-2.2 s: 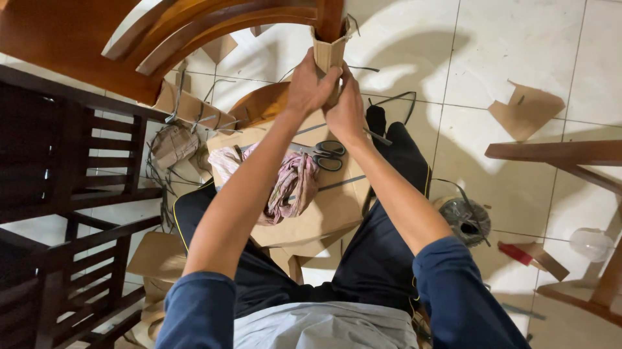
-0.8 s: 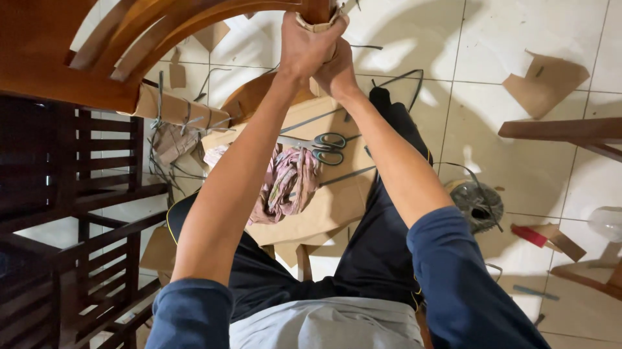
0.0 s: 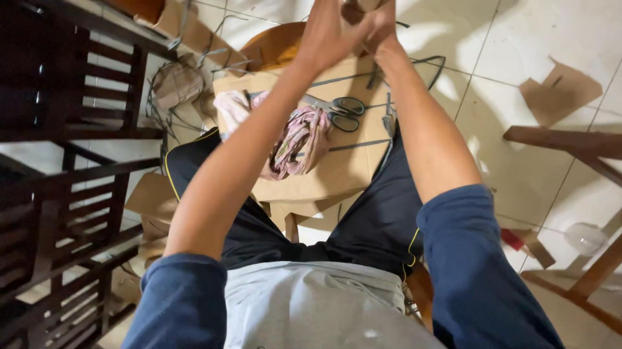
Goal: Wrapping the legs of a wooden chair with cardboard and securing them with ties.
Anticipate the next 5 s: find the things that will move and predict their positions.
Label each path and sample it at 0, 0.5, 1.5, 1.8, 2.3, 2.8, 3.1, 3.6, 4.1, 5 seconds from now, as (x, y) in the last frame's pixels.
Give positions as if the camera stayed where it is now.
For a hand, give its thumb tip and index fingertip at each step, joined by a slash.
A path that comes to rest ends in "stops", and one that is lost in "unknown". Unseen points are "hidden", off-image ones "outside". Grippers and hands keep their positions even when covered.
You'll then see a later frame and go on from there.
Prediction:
folded cardboard sleeve: (358, 12) (451, 14) hidden hidden (343, 28) stops
bunch of gray plastic ties: hidden hidden (81, 133) (73, 133) (48, 120) outside (53, 119) (170, 145) (263, 125) (258, 177)
gray plastic tie: hidden hidden hidden hidden hidden hidden hidden (419, 112) (388, 135) (354, 112)
left hand: (377, 17)/outside (225, 153)/(213, 136) (89, 140)/(68, 140) (78, 132)/(71, 125) (61, 125)/(61, 121) outside (142, 129)/(137, 118) (201, 94)/(204, 83) (249, 95)/(237, 101) (313, 82)/(319, 88)
right hand: (358, 10)/outside (423, 21)/outside (139, 122)/(136, 116) (140, 122)/(133, 116) (135, 120)/(128, 114) (130, 110)/(114, 102) (108, 82)/(113, 55) (442, 108)/(429, 84) (390, 141)/(369, 143) (379, 122)/(371, 115)

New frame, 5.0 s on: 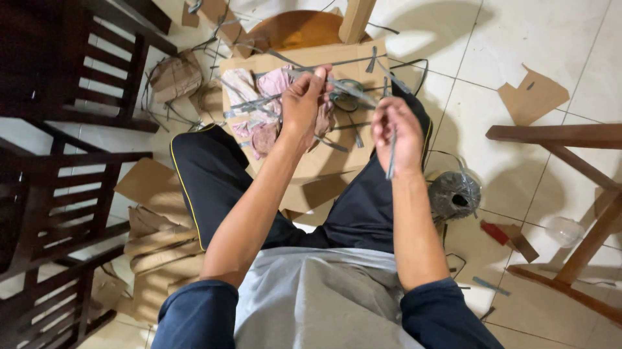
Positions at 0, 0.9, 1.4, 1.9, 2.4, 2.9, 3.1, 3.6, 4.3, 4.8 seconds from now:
gray plastic tie: (364, 97) outside (337, 23) (316, 30) (317, 34) (339, 22) (352, 18) (338, 31) (336, 41) (365, 32)
left hand: (323, 68)/(330, 75) outside outside outside (290, 1)/outside outside outside/(323, 11) (321, 32)/(322, 36) (331, 43)/(329, 48) (357, 10)/(350, 26)
right hand: (390, 107)/(382, 100) outside outside outside (312, 8)/outside outside outside/(382, 2) (346, 27)/(346, 25) (328, 47)/(324, 45) (373, 34)/(367, 33)

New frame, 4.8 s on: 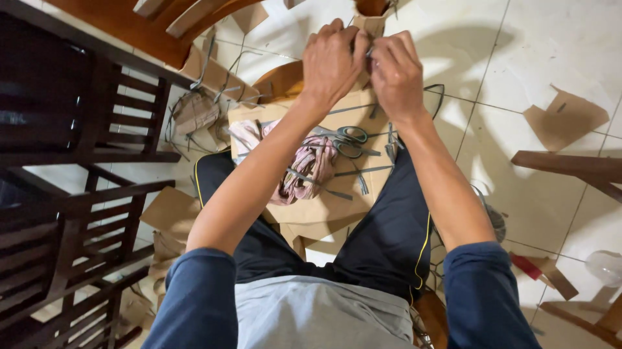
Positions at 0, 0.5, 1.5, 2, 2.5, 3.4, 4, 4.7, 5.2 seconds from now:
gray plastic tie: (368, 51) (393, 42) (375, 38) (364, 45) (356, 45) (367, 17) (363, 24) (374, 31) (366, 33)
left hand: (360, 31)/(354, 45) (371, 35)/(376, 42) (328, 17)/(332, 28) (324, 24)/(330, 35) (332, 45)/(341, 53) (366, 27)/(364, 16) (353, 25)/(348, 28) (366, 32)/(358, 45) (364, 40)/(363, 43)
right hand: (377, 52)/(370, 52) (376, 45)/(380, 40) (419, 11)/(403, 20) (379, 44)/(374, 44) (371, 46)/(362, 47) (369, 39)/(363, 42) (362, 42)/(364, 44) (371, 36)/(379, 38) (371, 37)/(374, 41)

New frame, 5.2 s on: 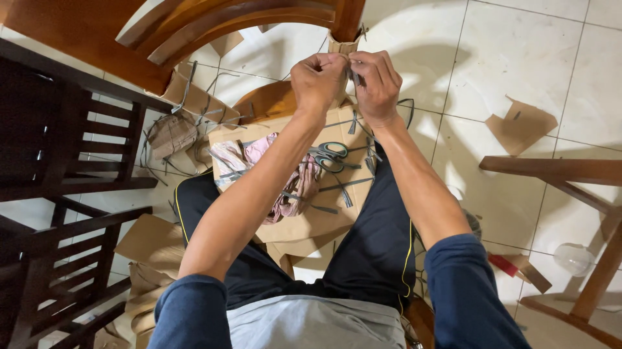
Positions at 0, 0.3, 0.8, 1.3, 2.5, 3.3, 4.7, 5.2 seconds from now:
bunch of gray plastic ties: (287, 196) (287, 196) (287, 196) (241, 188) (264, 231) stops
gray plastic tie: (348, 66) (350, 66) (319, 115) stops
gray plastic tie: hidden hidden hidden (274, 153) (355, 169) (327, 100) (321, 129) (314, 114)
left hand: (343, 62)/(342, 65) (329, 64)/(331, 59) (231, 143)/(229, 133) (245, 162)/(243, 161) (281, 137)/(276, 119) (319, 101)/(311, 77) (305, 117)/(310, 112) (308, 110)/(310, 107)
right hand: (350, 60)/(353, 65) (357, 65)/(358, 64) (307, 164)/(301, 154) (306, 169)/(295, 162) (378, 131)/(374, 127) (323, 110)/(317, 88) (321, 119)/(315, 125) (325, 125)/(322, 131)

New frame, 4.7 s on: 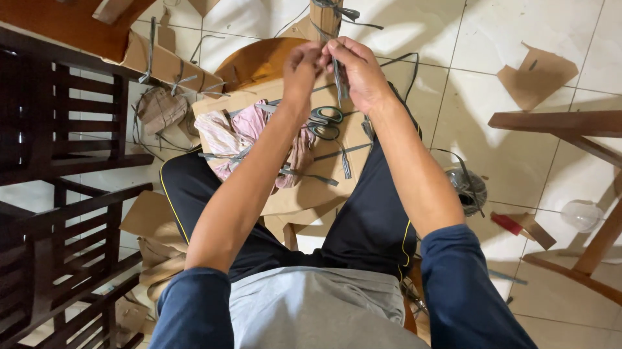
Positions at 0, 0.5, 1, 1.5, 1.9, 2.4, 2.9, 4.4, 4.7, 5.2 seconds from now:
gray plastic tie: (333, 60) (325, 46) (328, 47) (319, 40) (316, 38) (325, 29) (322, 33) (325, 33) (318, 38) (320, 37)
left hand: (315, 50)/(321, 45) (319, 44)/(321, 40) (315, 44)/(322, 52) (313, 46)/(311, 42) (316, 52)/(318, 46) (292, 40)/(294, 42) (267, 26)/(283, 41) (315, 40)/(313, 48) (311, 38)/(316, 44) (312, 45)/(314, 45)
right hand: (333, 45)/(326, 53) (337, 56)/(335, 64) (329, 46)/(331, 51) (324, 46)/(325, 46) (312, 46)/(312, 41) (368, 22)/(362, 20) (366, 7)/(369, 4) (338, 30)/(342, 35) (321, 55)/(314, 55) (323, 49)/(317, 44)

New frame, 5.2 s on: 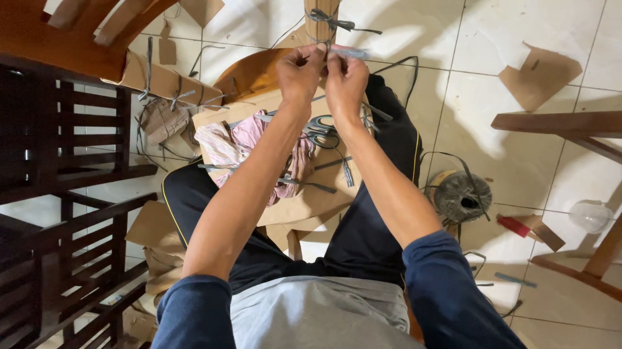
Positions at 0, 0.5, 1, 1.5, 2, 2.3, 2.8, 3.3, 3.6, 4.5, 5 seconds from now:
bunch of gray plastic ties: (283, 180) (283, 180) (283, 180) (245, 156) (247, 165) (266, 177) stops
gray plastic tie: hidden hidden hidden (272, 129) (357, 101) (367, 45) (310, 38) (318, 73) (306, 73) (315, 70) (320, 65)
left hand: (320, 52)/(321, 52) (324, 53)/(323, 47) (295, 60)/(285, 42) (243, 145)/(242, 134) (238, 147)/(231, 135) (259, 75)/(258, 63) (269, 28)/(278, 43) (297, 102)/(305, 78) (312, 100)/(312, 88) (307, 58)/(309, 68) (299, 65)/(307, 62)
right hand: (330, 57)/(324, 51) (334, 48)/(328, 47) (353, 48)/(350, 46) (284, 132)/(277, 109) (372, 87)/(372, 88) (368, 39)/(368, 39) (346, 59)/(340, 32) (332, 78)/(325, 67) (315, 77)/(301, 66) (324, 79)/(315, 71) (340, 64)/(331, 61)

